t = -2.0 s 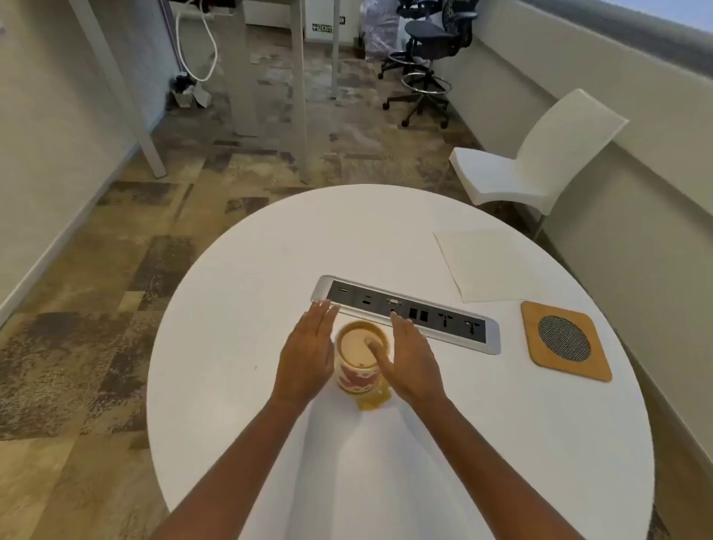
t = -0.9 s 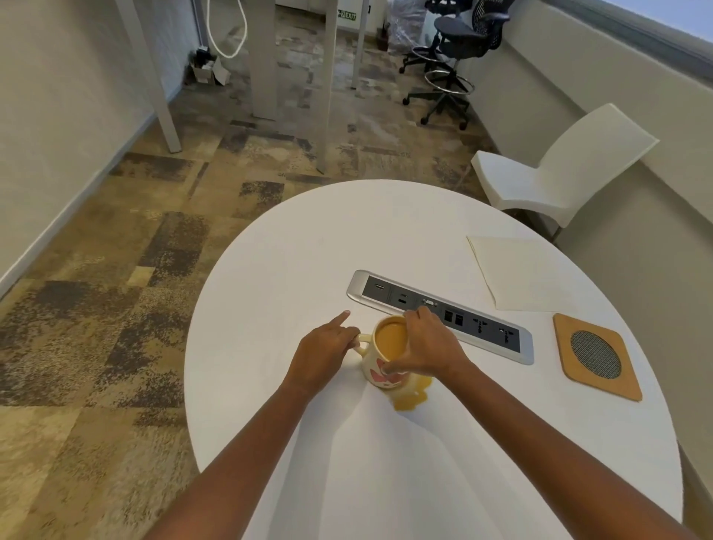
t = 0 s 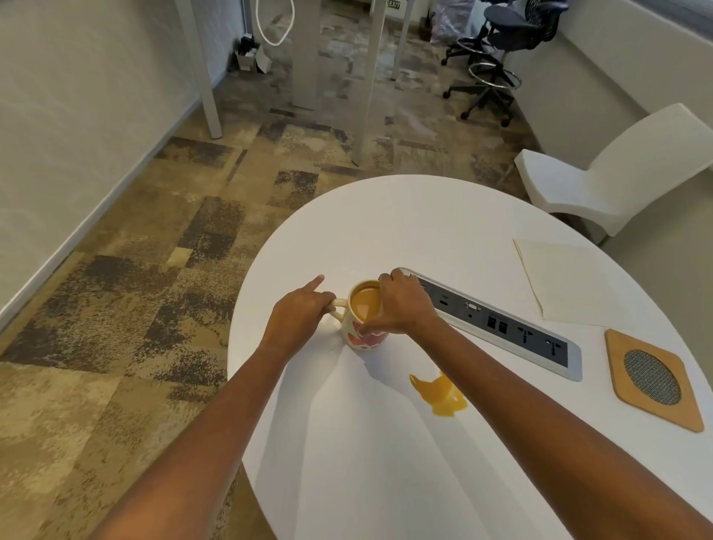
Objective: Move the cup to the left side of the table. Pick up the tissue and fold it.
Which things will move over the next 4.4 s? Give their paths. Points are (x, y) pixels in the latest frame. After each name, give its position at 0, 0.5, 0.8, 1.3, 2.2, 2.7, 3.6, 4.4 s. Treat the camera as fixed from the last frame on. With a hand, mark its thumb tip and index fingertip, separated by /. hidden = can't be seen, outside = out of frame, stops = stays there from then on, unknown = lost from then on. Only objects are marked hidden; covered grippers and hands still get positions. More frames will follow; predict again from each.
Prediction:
white paper tissue: (568, 282) (568, 282) (568, 282) (568, 282) (568, 282) (575, 286) (573, 288) (583, 253)
left hand: (329, 304)/(328, 304) (325, 306)/(323, 306) (327, 308)/(327, 298) (433, 300)/(443, 281) (532, 341)/(527, 320) (533, 336)/(526, 320) (557, 308)/(543, 311) (564, 288)/(524, 265)
right hand: (355, 329)/(377, 281) (353, 327)/(376, 282) (361, 333)/(378, 276) (478, 349)/(478, 335) (574, 329)/(565, 311) (586, 360)/(578, 335) (563, 320)/(564, 305) (706, 252)/(691, 246)

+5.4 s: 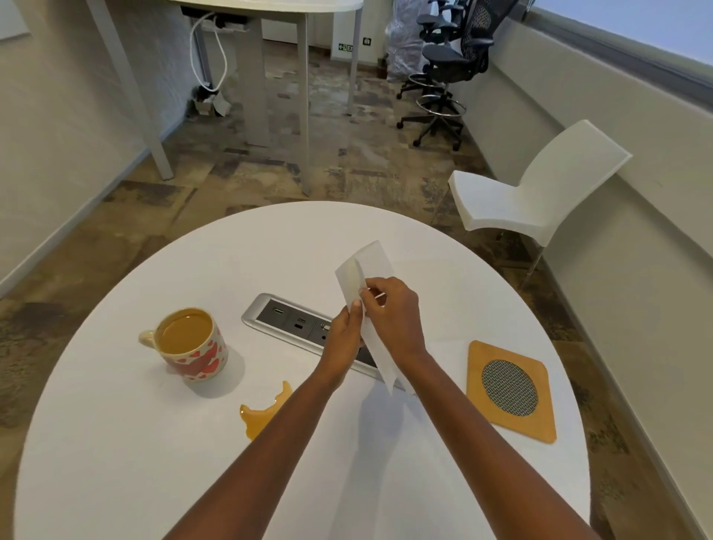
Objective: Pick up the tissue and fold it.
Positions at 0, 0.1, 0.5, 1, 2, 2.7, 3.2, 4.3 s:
white paper tissue: (371, 306) (361, 312) (312, 324) (281, 353) (270, 385) (252, 378) (251, 365) (219, 347)
left hand: (358, 300)/(373, 296) (343, 300)/(363, 297) (287, 301)/(314, 304) (259, 315)/(280, 310) (240, 343)/(265, 342) (235, 338)/(244, 342) (237, 359)/(242, 343) (194, 316)/(201, 296)
right hand: (364, 284)/(367, 276) (351, 289)/(351, 281) (292, 303)/(288, 306) (275, 298)/(265, 291) (304, 329)/(325, 317) (277, 345)/(275, 342) (278, 366)/(279, 345) (234, 334)/(231, 323)

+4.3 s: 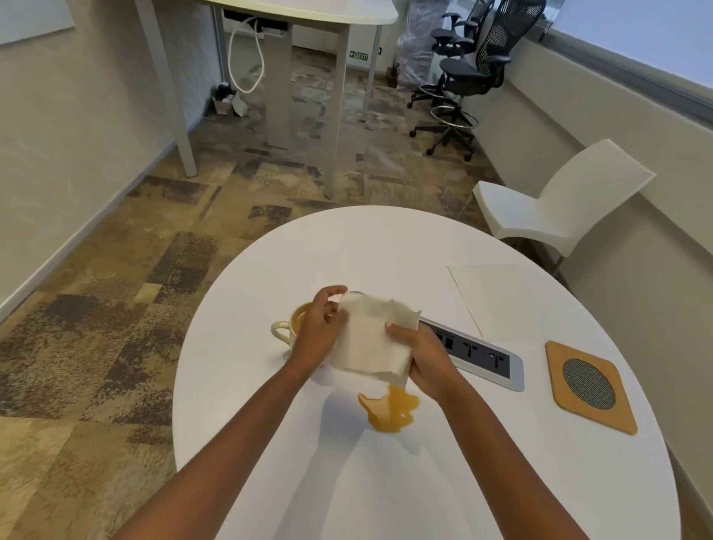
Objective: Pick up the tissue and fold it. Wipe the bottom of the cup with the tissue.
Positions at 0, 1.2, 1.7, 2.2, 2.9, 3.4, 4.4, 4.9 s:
white mug with red hearts: (300, 325) (318, 336) stops
white paper tissue: (373, 336) (346, 327) (337, 360) (327, 360) (344, 339) (311, 297) (348, 323) (358, 345)
left hand: (342, 308)/(345, 290) (285, 314)/(287, 333) (285, 312)/(287, 329) (286, 311)/(288, 329) (286, 312)/(287, 334) stops
right hand: (384, 325)/(375, 315) (349, 319)/(331, 325) (328, 368)/(325, 372) (312, 350)/(312, 357) (345, 322)/(325, 321) (321, 288)/(311, 302) (351, 336)/(339, 338) unknown

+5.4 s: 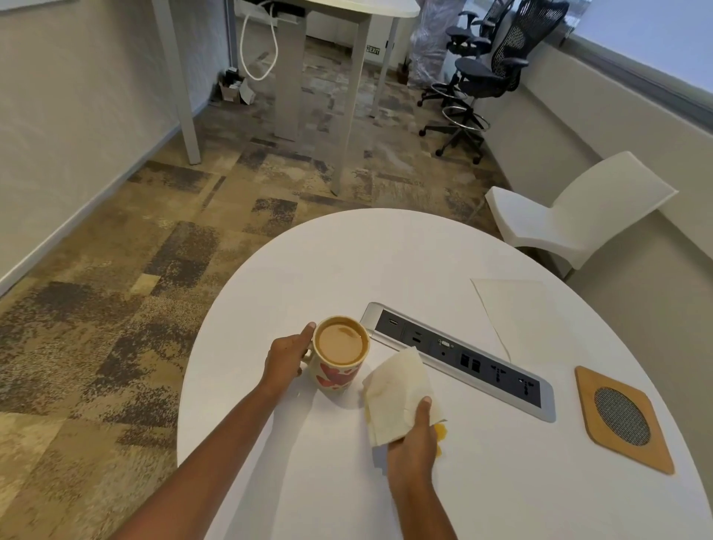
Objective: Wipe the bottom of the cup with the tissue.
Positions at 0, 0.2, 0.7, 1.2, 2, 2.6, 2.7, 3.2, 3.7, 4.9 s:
white mug with red hearts: (339, 352) (338, 352) (327, 327) (351, 306) (372, 300) (372, 310) (376, 312) (387, 309) (374, 318) (374, 325)
white paper tissue: (398, 395) (402, 397) (406, 380) (362, 359) (342, 367) (383, 381) (385, 379) (365, 371) (346, 385) (388, 380)
left hand: (312, 323)/(311, 352) (313, 324)/(308, 349) (298, 301)/(296, 323) (315, 267)/(312, 292) (335, 263)/(332, 288) (336, 274)/(333, 298) (340, 276)/(336, 300) (352, 268)/(354, 288) (340, 276)/(338, 294) (340, 287)/(345, 301)
right hand: (420, 408)/(420, 404) (429, 397)/(420, 395) (419, 378)/(408, 376) (384, 334)/(359, 320) (365, 345)/(344, 329) (404, 355)/(375, 343) (408, 349)/(379, 337) (389, 336)/(363, 320) (354, 360)/(327, 351) (395, 349)/(370, 338)

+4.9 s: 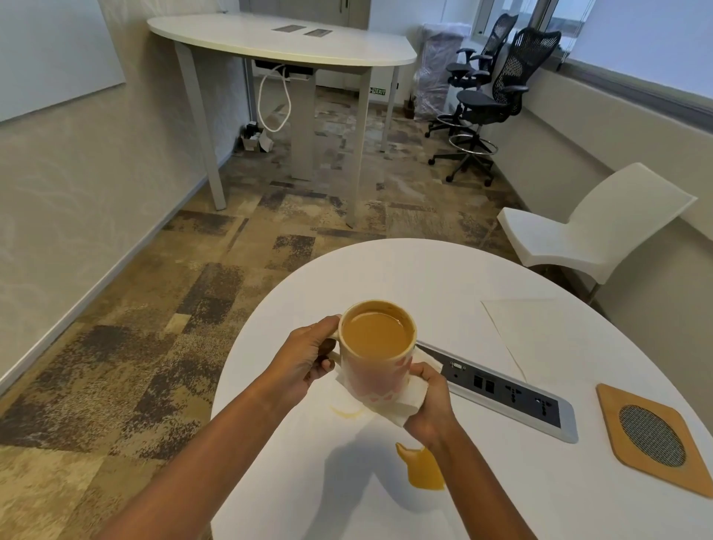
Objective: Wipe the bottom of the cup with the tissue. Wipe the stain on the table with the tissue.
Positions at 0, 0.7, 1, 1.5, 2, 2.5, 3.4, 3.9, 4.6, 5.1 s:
white mug with red hearts: (377, 349) (354, 352) (335, 348) (327, 339) (339, 347) (343, 359) (346, 367) stops
white paper tissue: (396, 401) (406, 360) (386, 357) (343, 394) (321, 429) (371, 435) (427, 426) (379, 415) (360, 457) (431, 418)
left hand: (344, 315)/(348, 327) (322, 321)/(323, 332) (306, 320)/(306, 330) (299, 318)/(301, 326) (313, 332)/(311, 342) (316, 344)/(315, 356) (317, 350)/(322, 366) (267, 416)/(259, 400) (297, 469)/(284, 455) (348, 461)/(333, 467)
right hand: (400, 371)/(377, 362) (411, 358)/(401, 345) (392, 369)/(384, 335) (315, 407)/(313, 381) (314, 457)/(299, 428) (366, 428)/(358, 408) (440, 400)/(417, 410) (375, 427)/(377, 385) (348, 499)/(331, 456) (446, 447)/(425, 416)

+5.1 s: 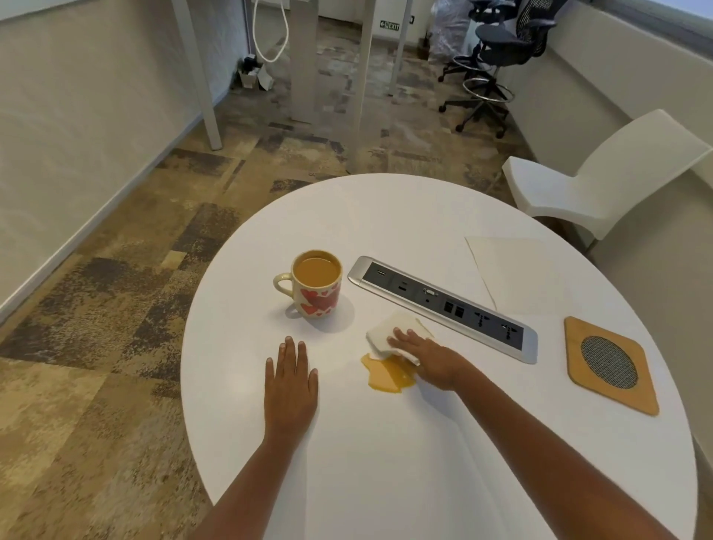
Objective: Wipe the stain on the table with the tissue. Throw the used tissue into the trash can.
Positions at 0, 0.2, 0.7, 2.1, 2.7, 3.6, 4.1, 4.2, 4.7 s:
white paper tissue: (398, 335) (417, 344) (382, 369) (518, 450) outside outside outside outside hidden
left hand: (311, 361)/(301, 371) (318, 364)/(304, 373) (318, 385)/(306, 369) (352, 397)/(359, 368) (551, 420)/(578, 406) outside outside outside (561, 358)/(579, 337)
right hand: (408, 359)/(392, 333) (409, 361)/(404, 338) (356, 380)/(359, 346) (512, 419)/(485, 407) outside/(678, 504) outside outside outside (626, 351)/(605, 341)

